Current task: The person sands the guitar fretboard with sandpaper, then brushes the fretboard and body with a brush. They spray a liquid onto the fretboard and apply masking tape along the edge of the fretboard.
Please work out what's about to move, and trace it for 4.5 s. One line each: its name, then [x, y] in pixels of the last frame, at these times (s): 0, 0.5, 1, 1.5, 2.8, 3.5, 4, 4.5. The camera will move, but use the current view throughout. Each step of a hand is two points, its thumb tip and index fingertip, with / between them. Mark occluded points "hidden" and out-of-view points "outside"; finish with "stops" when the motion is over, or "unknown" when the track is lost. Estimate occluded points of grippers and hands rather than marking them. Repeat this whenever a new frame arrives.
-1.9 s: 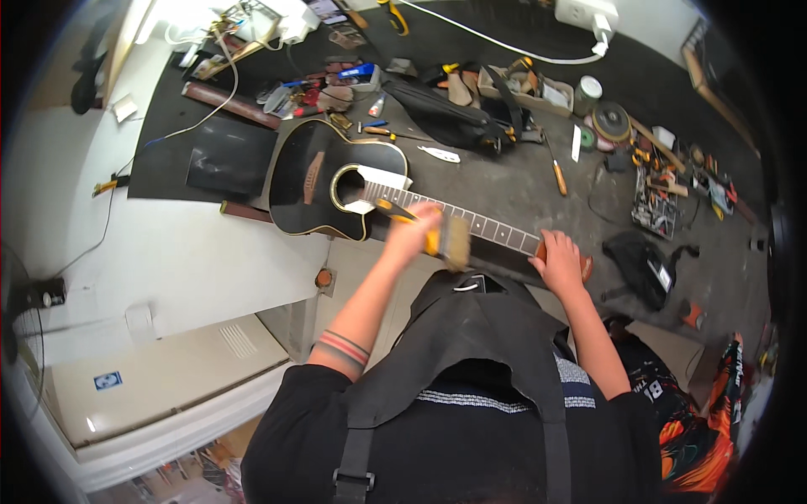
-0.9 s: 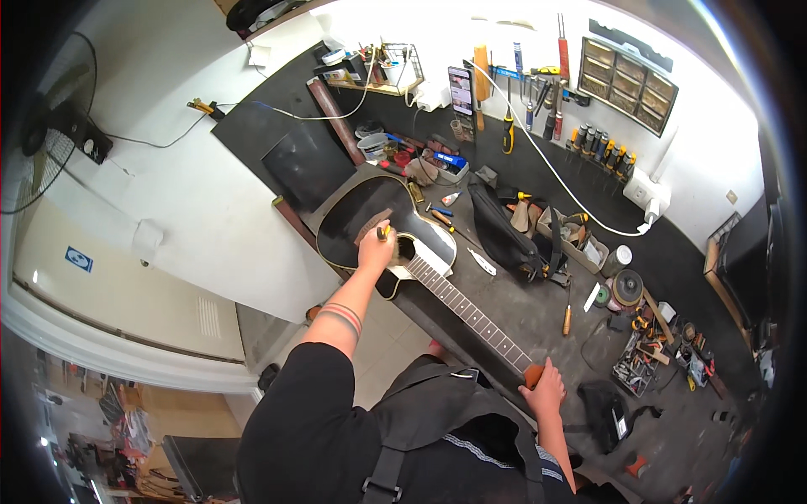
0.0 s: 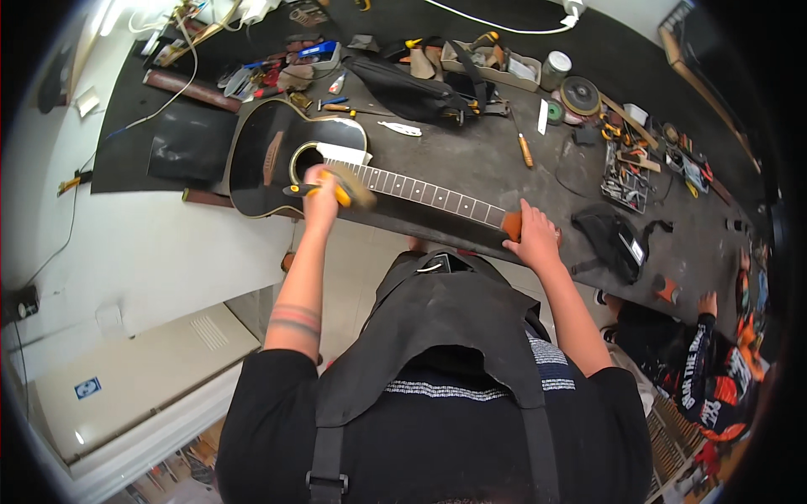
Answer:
black acoustic guitar: [328, 168] [328, 168] [328, 168] [328, 168] [331, 167] [329, 165] [332, 168] [309, 147]
yellow-handled paintbrush: [338, 189] [474, 210] [297, 165] [396, 180] [290, 153] [341, 46] stops
left hand: [338, 180]/[338, 174] [479, 202]/[482, 189] [314, 159]/[307, 149] [406, 178]/[405, 163] [268, 133]/[268, 132] [354, 60]/[349, 51] [415, 210]/[428, 182] [409, 172]/[414, 155]
right hand: [509, 247]/[527, 201] [507, 243]/[526, 200] [502, 244]/[525, 201] [509, 246]/[530, 202] [403, 203]/[406, 171] [462, 223]/[470, 199] [507, 273]/[505, 261] [499, 267]/[497, 257]

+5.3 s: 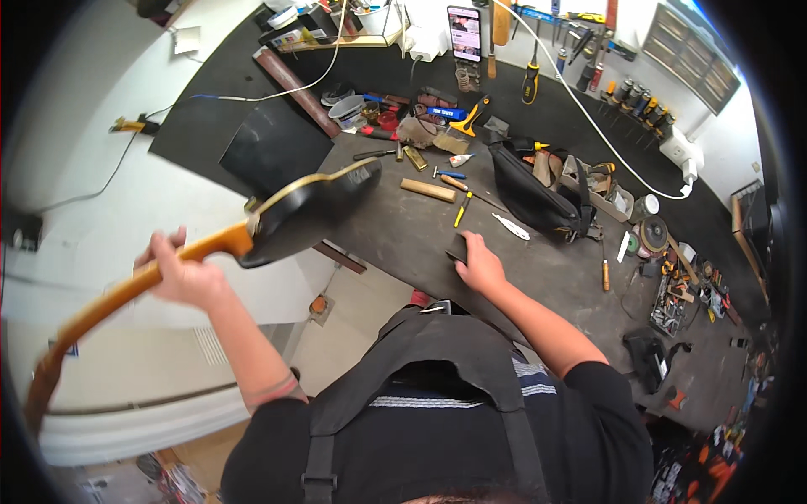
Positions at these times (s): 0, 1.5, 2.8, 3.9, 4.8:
black acoustic guitar: [271, 224] [256, 194] [267, 196] [245, 270] [247, 232]
yellow-handled paintbrush: [465, 125] [571, 430] [598, 421] [475, 227] [449, 158]
small dark neck-rest block: [458, 248] [408, 205] stops
left hand: [155, 236]/[153, 249] [139, 151]/[127, 154] [181, 149]/[169, 158] [167, 284]/[150, 292] [167, 212]/[152, 214]
right hand: [459, 263]/[465, 234] [564, 408]/[565, 410] [609, 412]/[612, 417] [458, 214]/[470, 205] [598, 285]/[610, 282]

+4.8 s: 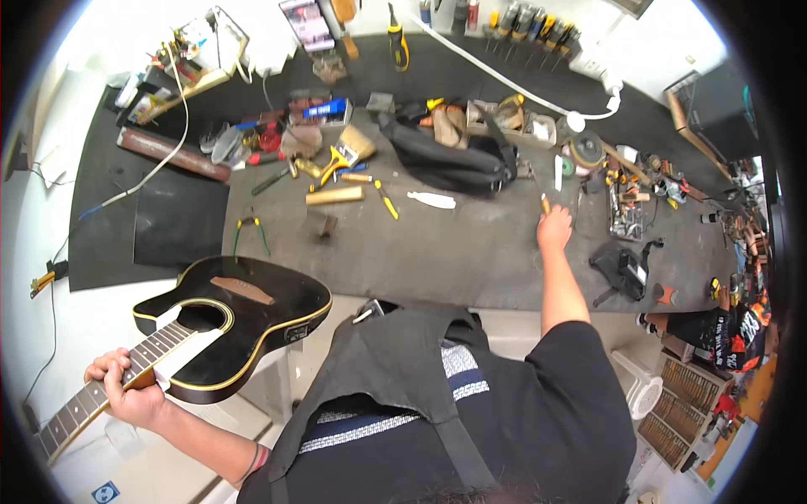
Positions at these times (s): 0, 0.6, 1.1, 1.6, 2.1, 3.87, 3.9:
black acoustic guitar: [187, 328] [192, 292] [186, 298] [178, 303] [208, 316] [497, 254] [497, 254]
wooden-handled file: [545, 203] [452, 95] [436, 10] [416, 8] [416, 8] hidden hidden
left hand: [112, 360]/[102, 369] [120, 300]/[109, 307] [144, 307]/[128, 315] [145, 315]/[129, 322] [89, 373]/[93, 386] [444, 302]/[399, 210] [442, 304]/[397, 210]
right hand: [544, 217]/[555, 209] [452, 140]/[463, 138] [435, 32]/[449, 29] [438, 65]/[440, 55] [390, 210]/[380, 229] [604, 268]/[589, 258] [602, 267]/[588, 257]

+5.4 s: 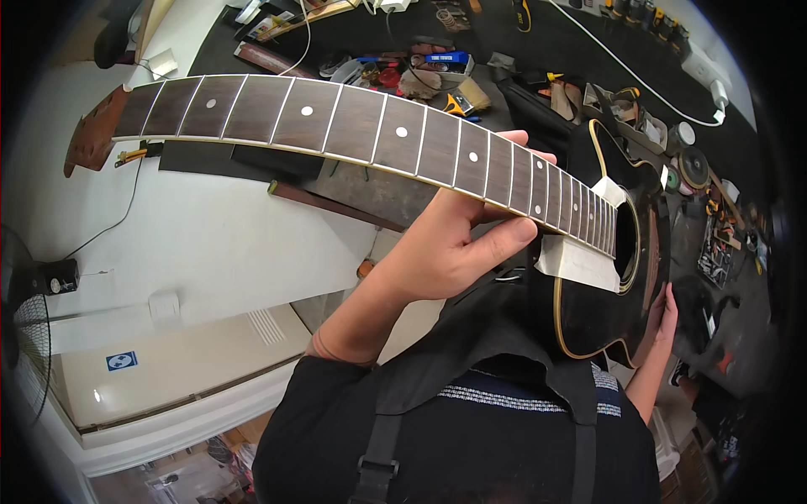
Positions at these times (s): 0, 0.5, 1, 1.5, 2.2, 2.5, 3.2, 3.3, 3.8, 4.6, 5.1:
black acoustic guitar: [608, 229] [611, 229] [611, 229] [610, 232] [617, 238] [609, 241] [607, 250] [607, 250] [586, 241] [557, 183] [575, 179]
left hand: [523, 228]/[523, 137] [534, 223]/[526, 144] [537, 223]/[529, 148] [537, 226]/[533, 154] [523, 236]/[535, 164] [503, 238]/[516, 155] [486, 233]/[486, 151] [488, 228]/[483, 153] [460, 171]/[461, 165] [421, 165]/[425, 126] [405, 170]/[402, 134]
right hand: [672, 287]/[666, 280] [673, 287]/[667, 282] [673, 288]/[666, 284] [674, 288]/[668, 282] [685, 291]/[680, 282] [687, 295]/[683, 286] [695, 306]/[692, 292] [697, 308]/[694, 291] [703, 312]/[696, 287] [716, 295]/[706, 272] [737, 305]/[708, 274]

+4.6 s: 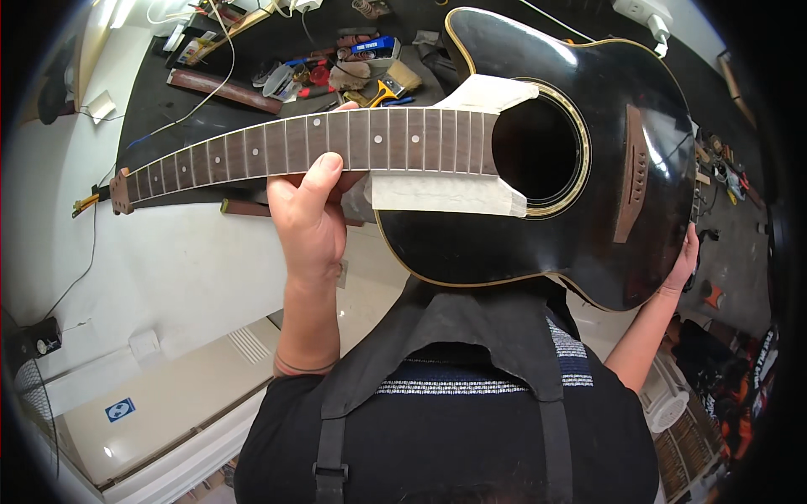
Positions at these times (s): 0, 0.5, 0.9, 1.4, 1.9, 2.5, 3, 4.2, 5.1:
black acoustic guitar: [489, 144] [501, 133] [492, 135] [475, 145] [473, 150] [479, 155] [483, 158] [497, 172] [496, 167]
left hand: [331, 155]/[333, 115] [315, 163]/[312, 129] [275, 157]/[267, 111] [229, 145]/[257, 118] [228, 150]/[261, 124] [224, 162]/[258, 130] [216, 163]/[255, 133] [269, 209]/[270, 138] [275, 186]/[265, 137]
right hand: [690, 229]/[675, 208] [715, 236]/[676, 208] [717, 224]/[675, 199] [730, 215]/[688, 174] [733, 226]/[694, 179] [735, 245]/[704, 189] [740, 266]/[719, 202] [725, 240]/[708, 177] [720, 240]/[707, 174]

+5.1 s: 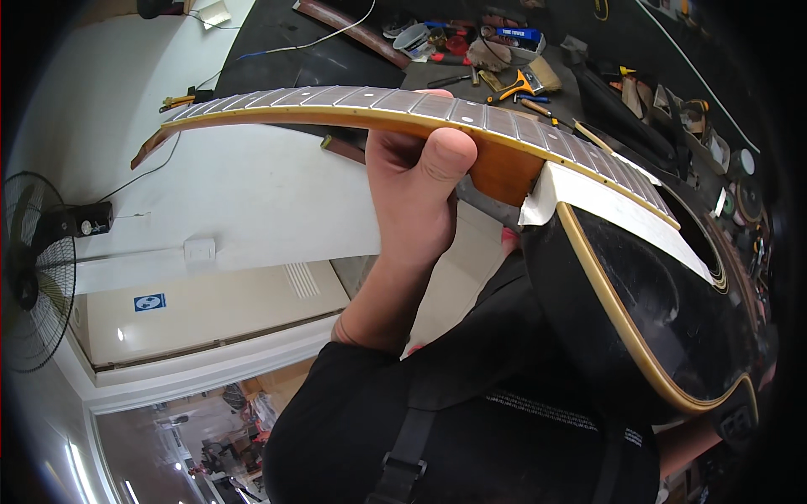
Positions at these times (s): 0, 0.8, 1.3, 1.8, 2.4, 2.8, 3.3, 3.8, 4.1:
black acoustic guitar: [643, 214] [650, 226] [635, 206] [609, 228] [606, 224] [610, 227] [664, 346] [664, 346] hidden
left hand: [452, 146]/[433, 88] [463, 160]/[449, 90] [551, 168]/[558, 156] [553, 189]/[563, 184] [552, 187]/[551, 194] [572, 229]/[569, 224] [616, 466]/[626, 470] outside outside

